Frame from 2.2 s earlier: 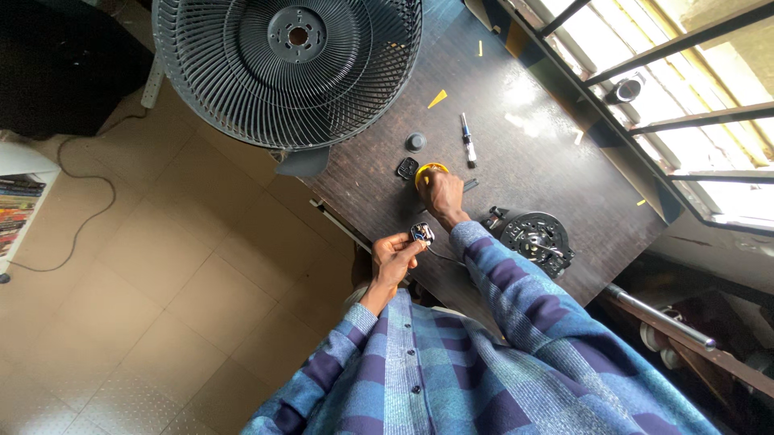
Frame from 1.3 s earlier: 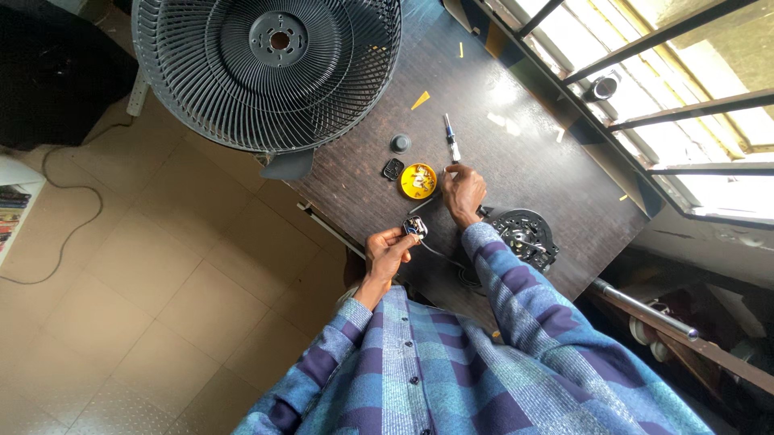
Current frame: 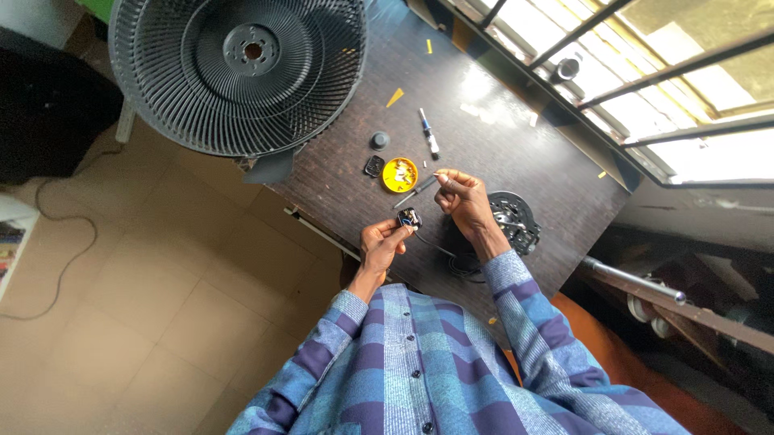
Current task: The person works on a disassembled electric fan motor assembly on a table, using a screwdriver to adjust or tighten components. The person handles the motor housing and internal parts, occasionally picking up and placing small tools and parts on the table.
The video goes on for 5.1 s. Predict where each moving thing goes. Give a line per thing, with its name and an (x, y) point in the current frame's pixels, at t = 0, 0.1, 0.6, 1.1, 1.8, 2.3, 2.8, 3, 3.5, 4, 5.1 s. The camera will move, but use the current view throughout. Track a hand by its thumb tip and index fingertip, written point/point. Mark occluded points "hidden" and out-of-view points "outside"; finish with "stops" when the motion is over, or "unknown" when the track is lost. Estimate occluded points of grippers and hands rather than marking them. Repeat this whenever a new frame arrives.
open black electrical plug: (409, 219) (416, 218) (469, 226) (506, 236) (509, 238) stops
left hand: (410, 228)/(413, 226) (417, 228)/(420, 226) (466, 238)/(471, 231) (499, 247)/(504, 240) (502, 246)/(505, 237) (504, 247)/(504, 238) stops
right hand: (441, 177)/(437, 178) (449, 184)/(444, 185) (498, 225)/(491, 224) (518, 250)/(508, 250) (521, 253)/(509, 253) (518, 250)/(508, 250) (521, 251)/(510, 254) stops

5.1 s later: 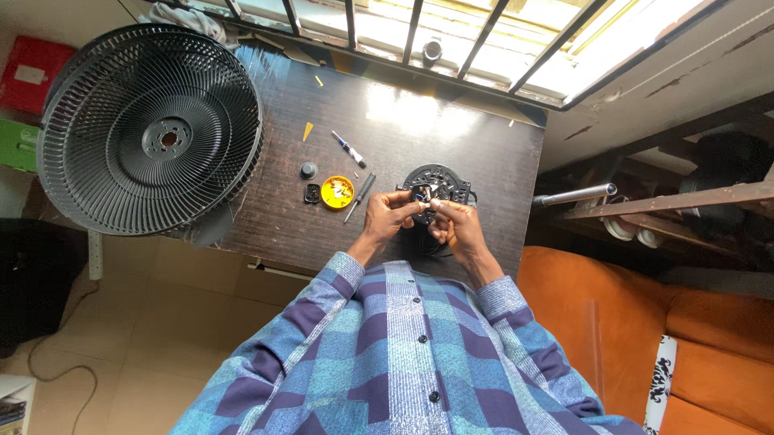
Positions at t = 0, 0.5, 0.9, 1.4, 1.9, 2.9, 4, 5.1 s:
open black electrical plug: (422, 195) (423, 195) (422, 196) (423, 195) (422, 196) (419, 196) (389, 188) (391, 192)
left hand: (422, 206)/(423, 198) (421, 208)/(424, 200) (421, 207)/(421, 201) (423, 209)/(423, 198) (421, 211)/(422, 199) (415, 218)/(417, 198) (335, 191)/(335, 186) (344, 176)/(344, 172)
right hand: (435, 201)/(430, 210) (440, 206)/(433, 211) (431, 207)/(426, 210) (434, 204)/(429, 209) (433, 205)/(428, 208) (426, 204)/(422, 208) (399, 194)/(397, 197) (400, 197)/(398, 201)

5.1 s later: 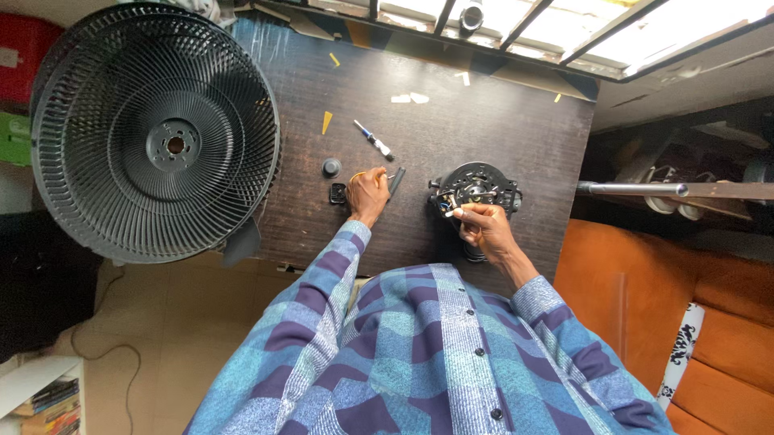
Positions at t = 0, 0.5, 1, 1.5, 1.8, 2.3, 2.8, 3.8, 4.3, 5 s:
black-handled screwdriver: (393, 186) (393, 186) (393, 186) (393, 186) (393, 186) (393, 186) (401, 188) (416, 191) stops
left hand: (384, 176)/(382, 171) (363, 182)/(363, 171) (363, 185)/(360, 174) (365, 180)/(364, 177) (379, 181)/(376, 179) (387, 177)/(382, 172) (402, 198)/(397, 194) (396, 190)/(389, 180) (425, 190)/(427, 202) (456, 219)/(451, 205)

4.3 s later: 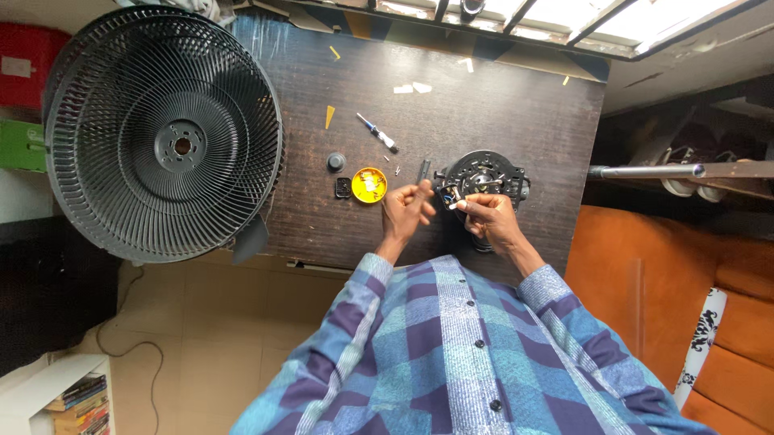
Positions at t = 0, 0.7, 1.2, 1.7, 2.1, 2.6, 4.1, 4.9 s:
open black electrical plug: (451, 196) (454, 201) (452, 205) (461, 204) (462, 208) (460, 211) (429, 203) (390, 218)
left hand: (427, 185)/(430, 197) (459, 213)/(453, 199) (458, 218)/(455, 207) (466, 217)/(463, 206) (464, 222)/(463, 212) (463, 225)/(463, 214) (439, 215)/(436, 208) (398, 224)/(399, 225)
right hand: (461, 203)/(459, 207) (470, 208)/(463, 211) (468, 212)/(460, 214) (482, 207)/(478, 217) (483, 210)/(477, 218) (476, 214)/(473, 221) (489, 201)/(479, 203) (388, 180)/(390, 177)

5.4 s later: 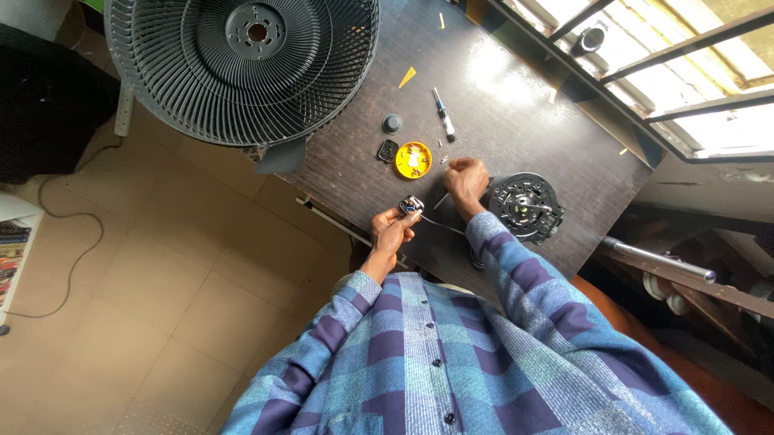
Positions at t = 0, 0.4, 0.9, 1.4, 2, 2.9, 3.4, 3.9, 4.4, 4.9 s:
open black electrical plug: (411, 205) (416, 203) (417, 201) (419, 201) (478, 208) (520, 222) stops
left hand: (417, 213)/(415, 214) (420, 212)/(419, 210) (422, 210)/(420, 209) (424, 212)/(423, 210) (480, 221)/(482, 212) (519, 237)/(522, 226) stops
right hand: (451, 169)/(453, 162) (441, 164)/(451, 159) (445, 166)/(447, 160) (448, 159)/(448, 159) (508, 213)/(504, 213) (525, 237)/(522, 233) stops

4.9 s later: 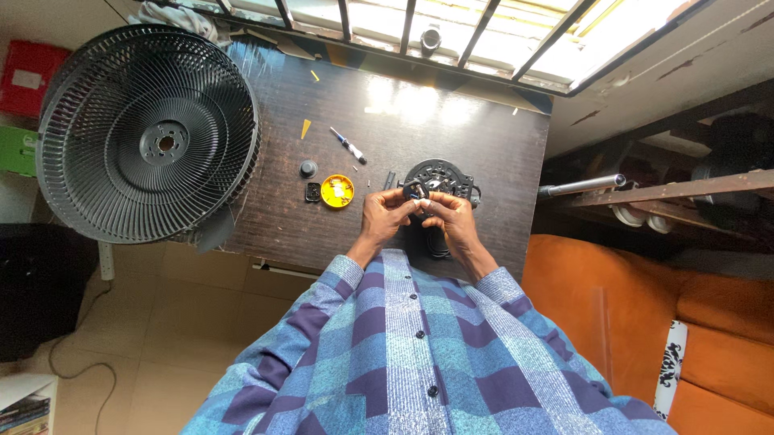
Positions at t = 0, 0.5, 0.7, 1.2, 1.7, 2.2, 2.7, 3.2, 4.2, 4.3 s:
open black electrical plug: (415, 192) (415, 192) (415, 192) (411, 194) (390, 192) (375, 185) (382, 194) (407, 177) (406, 187) (405, 188)
black-handled screwdriver: (388, 184) (388, 184) (388, 184) (388, 184) (388, 184) hidden hidden hidden (466, 198) (464, 197)
left hand: (416, 202)/(419, 196) (417, 202)/(418, 195) (416, 204)/(418, 192) (411, 206)/(414, 196) (394, 201)/(395, 196) (379, 194)/(380, 194) (386, 204)/(388, 200) (409, 189)/(411, 181) (394, 190)/(411, 185) (393, 190)/(409, 185)
right hand: (425, 201)/(419, 198) (425, 200)/(419, 199) (426, 198)/(420, 198) (419, 202)/(415, 201) (414, 204)/(411, 194) (384, 227)/(379, 210) (375, 208)/(380, 211) (393, 220)/(394, 230) (476, 197)/(470, 196) (472, 194)/(466, 195)

